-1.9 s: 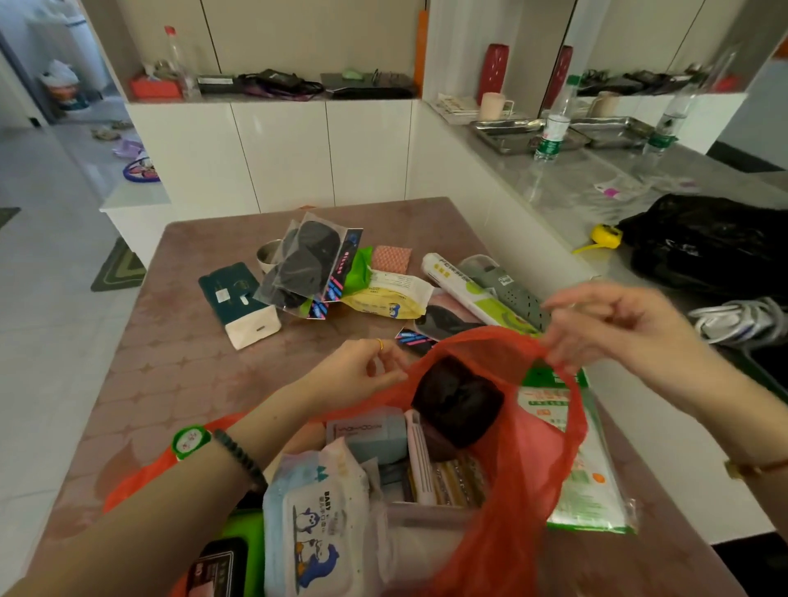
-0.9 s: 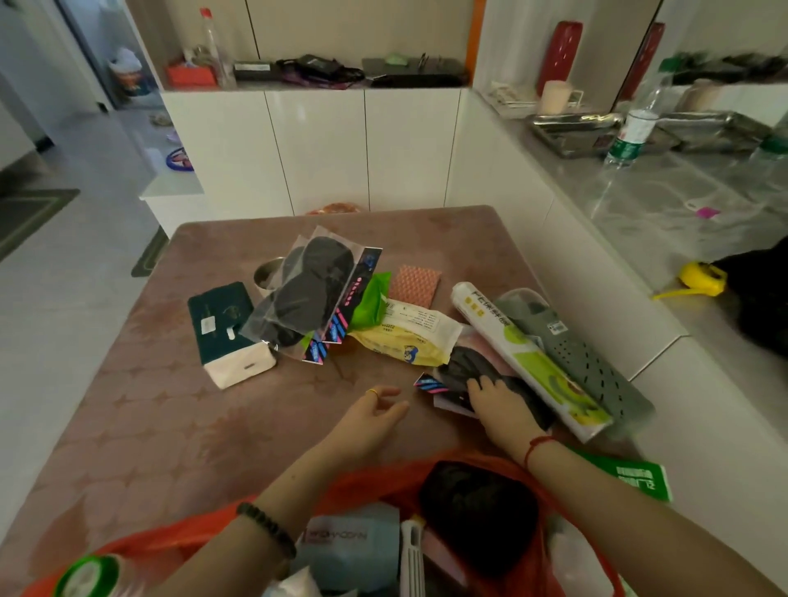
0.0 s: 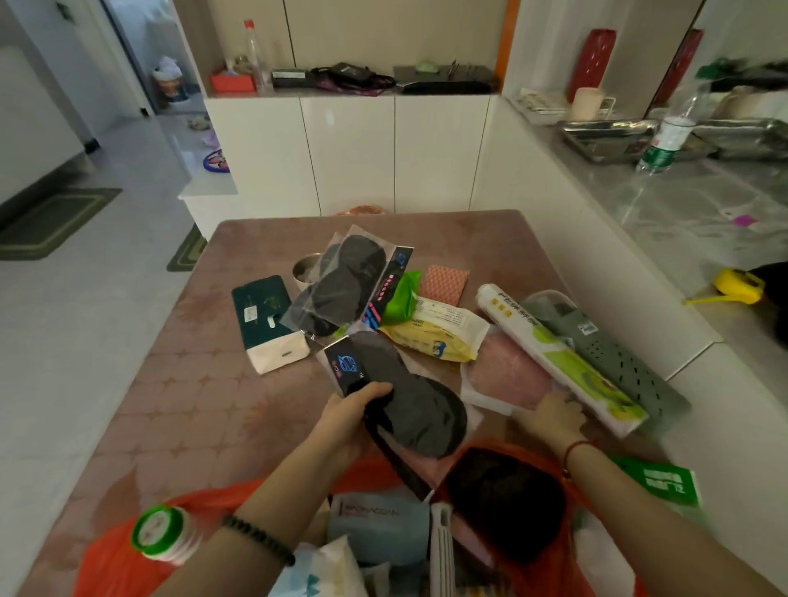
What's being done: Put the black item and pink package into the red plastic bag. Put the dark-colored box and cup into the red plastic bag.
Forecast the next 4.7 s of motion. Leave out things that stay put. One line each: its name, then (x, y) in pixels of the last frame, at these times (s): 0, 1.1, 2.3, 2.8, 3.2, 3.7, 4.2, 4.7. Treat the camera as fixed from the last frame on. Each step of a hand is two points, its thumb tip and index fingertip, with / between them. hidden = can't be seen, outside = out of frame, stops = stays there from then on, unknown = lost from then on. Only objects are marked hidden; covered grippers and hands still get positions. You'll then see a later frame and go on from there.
red plastic bag: (369, 529) (369, 529) (369, 529) (336, 517) (310, 508) stops
packaged black eye mask: (400, 404) (409, 426) (207, 544) hidden hidden hidden hidden hidden
white package with round pink item: (507, 373) (514, 377) (417, 503) outside outside outside stops
bunch of black eye mask packets: (350, 286) (350, 286) (350, 286) (350, 286) (350, 286) (350, 286) (341, 291) (305, 475)
left hand: (395, 392)/(389, 384) (385, 389)/(401, 386) outside unknown
right hand: (508, 413)/(562, 396) (545, 412)/(553, 401) (400, 551)/(413, 518) outside outside/(306, 536) (340, 318)/(366, 345) (338, 306)/(339, 297) (346, 518)/(362, 435)

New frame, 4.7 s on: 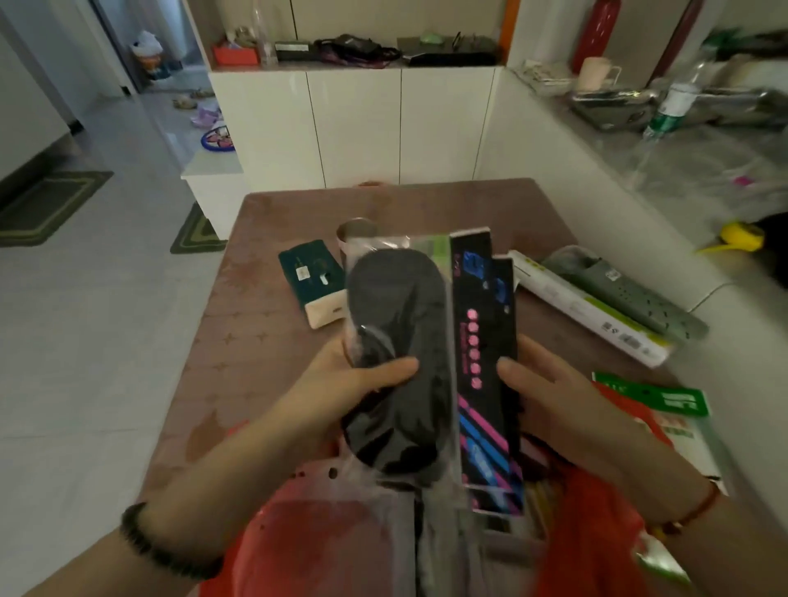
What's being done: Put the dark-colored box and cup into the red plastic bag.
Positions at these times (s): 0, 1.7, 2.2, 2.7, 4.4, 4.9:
red plastic bag: (492, 535) (436, 494) (471, 498) (460, 441) (460, 441) (491, 545)
bunch of black eye mask packets: (428, 367) (420, 433) stops
dark green tissue pack: (313, 282) (313, 282) (313, 282) (313, 282) (543, 489) (585, 464)
left hand: (420, 370)/(424, 340) (366, 364)/(376, 367) (339, 364)/(347, 361) (348, 319)/(348, 318) (554, 457)/(496, 409) (601, 469)/(513, 409)
right hand: (489, 378)/(469, 337) (587, 369)/(596, 393) (707, 293)/(637, 267) (498, 215)/(494, 209) unknown

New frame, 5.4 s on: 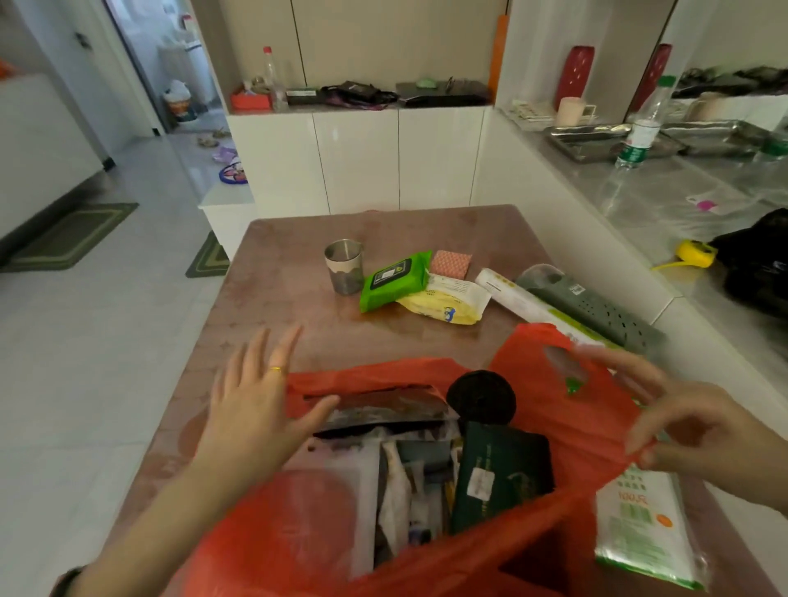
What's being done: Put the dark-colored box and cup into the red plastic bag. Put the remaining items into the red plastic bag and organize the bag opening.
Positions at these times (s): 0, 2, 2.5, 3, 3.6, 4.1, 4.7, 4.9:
red plastic bag: (412, 486) (370, 373) (384, 377) (396, 380) (396, 380) (424, 377) (415, 402) (415, 401)
gray cup: (345, 266) (345, 266) (345, 266) (345, 266) (338, 255) (340, 190) (333, 391) (341, 397)
right hand: (630, 465)/(613, 459) (545, 202)/(527, 219) unknown

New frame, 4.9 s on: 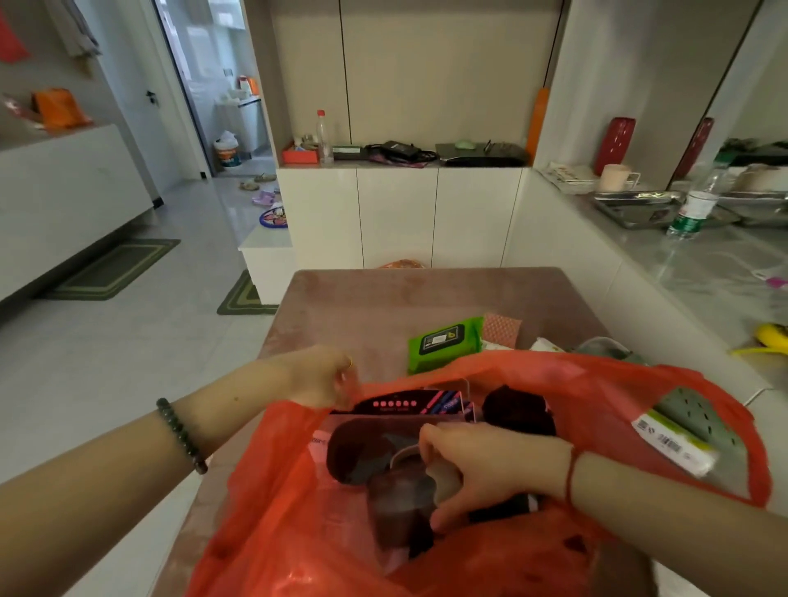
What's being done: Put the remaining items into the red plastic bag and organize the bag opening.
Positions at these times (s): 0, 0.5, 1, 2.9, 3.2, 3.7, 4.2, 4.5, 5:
red plastic bag: (468, 486) (454, 465) stops
gray cup: (412, 499) hidden hidden (413, 461) stops
green wet wipes pack: (445, 345) (445, 345) (433, 337) hidden hidden hidden hidden (345, 468) (345, 468)
yellow and white packet: (493, 343) (493, 343) (493, 343) (493, 343) (494, 357) (469, 321) (430, 293) (446, 280) (468, 413)
pink bubble wrap pouch: (500, 330) (500, 330) (500, 330) (500, 330) (500, 330) (500, 330) (500, 291) (531, 259) (483, 353)
left hand: (349, 396)/(355, 389) (426, 307)/(419, 326) (425, 314)/(424, 338) (421, 300)/(414, 313) (479, 322)/(473, 342) (471, 306)/(469, 314) (413, 271)/(426, 275) (434, 245)/(453, 250) (421, 374)/(432, 374)
right hand: (426, 514)/(422, 454) (453, 314)/(474, 324) (445, 330)/(453, 333) (496, 280)/(491, 272) (491, 378)/(486, 340) (497, 306)/(491, 296) (504, 292)/(499, 275) (526, 226)/(512, 229) (474, 326)/(451, 335)

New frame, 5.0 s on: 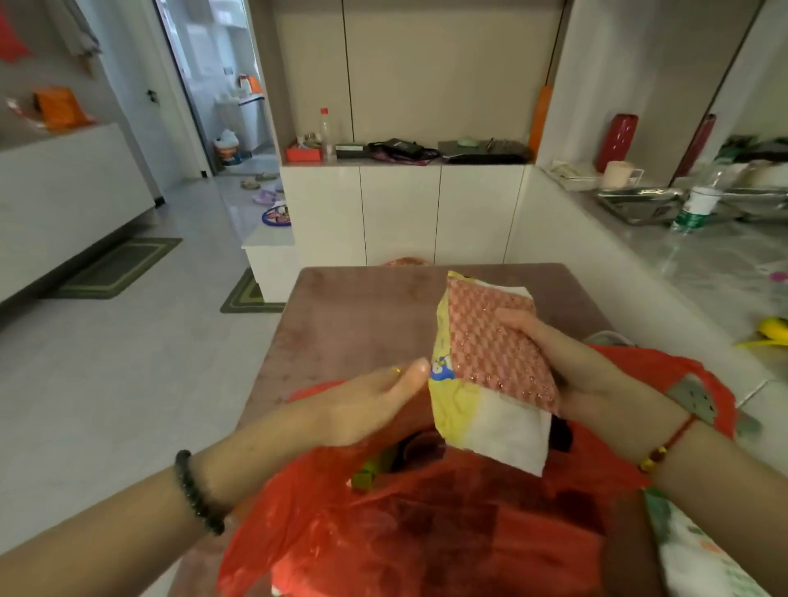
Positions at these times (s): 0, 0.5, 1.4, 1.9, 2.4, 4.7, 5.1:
red plastic bag: (456, 499) (456, 460) (444, 470) (438, 443) (401, 424) stops
yellow and white packet: (486, 400) (416, 462) (408, 420) hidden hidden hidden hidden
pink bubble wrap pouch: (499, 342) (420, 404) (460, 387) stops
left hand: (440, 363)/(447, 365) (344, 297)/(338, 310) (223, 356)/(236, 343) unknown
right hand: (490, 316)/(466, 326) (408, 388)/(397, 401) (539, 374)/(536, 307) (716, 221)/(698, 244) outside (436, 371)/(424, 363) outside/(780, 215)

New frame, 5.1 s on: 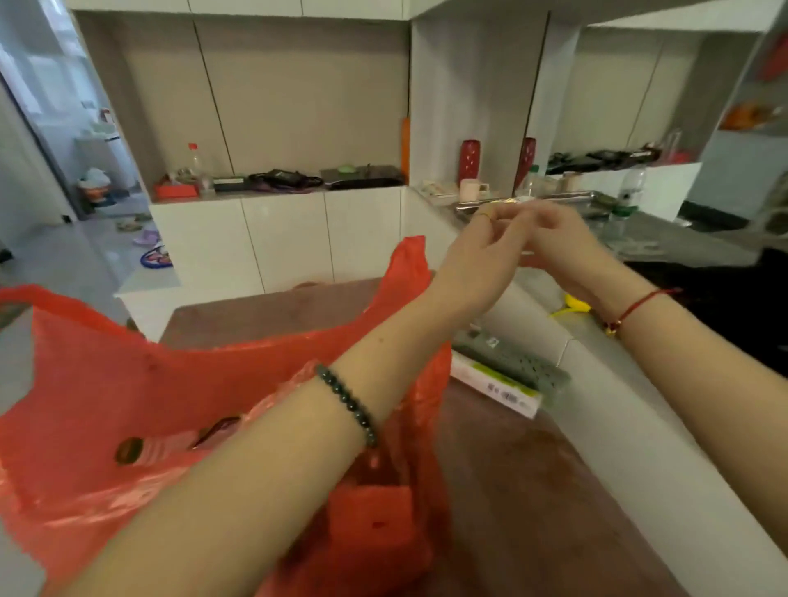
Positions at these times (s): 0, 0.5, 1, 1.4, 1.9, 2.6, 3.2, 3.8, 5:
red plastic bag: (246, 443) (246, 443) (246, 443) (246, 443) (246, 443) (246, 443) (246, 443) (300, 455) (308, 409)
white and green plastic wrap roll: (492, 383) (468, 364) (466, 362) (491, 358) (532, 290) (282, 368) (221, 493) stops
gray-green perforated holder: (515, 363) (515, 363) (515, 363) (501, 354) (563, 261) (202, 121) (249, 383) (261, 397) (261, 397)
left hand: (529, 213)/(534, 213) (477, 361)/(474, 366) (496, 364)/(452, 367) (505, 345)/(477, 348) (555, 293)/(539, 266) (218, 441)/(249, 352) (72, 444)/(45, 435) (17, 331)/outside (78, 177)/(88, 181)
right hand: (499, 227)/(486, 216) (504, 400)/(501, 370) (492, 386)/(486, 368) (510, 385)/(514, 342) (557, 259)/(532, 234) (215, 212)/(263, 165) (317, 420)/(291, 345) (325, 334)/(299, 300) (365, 173)/(357, 171)

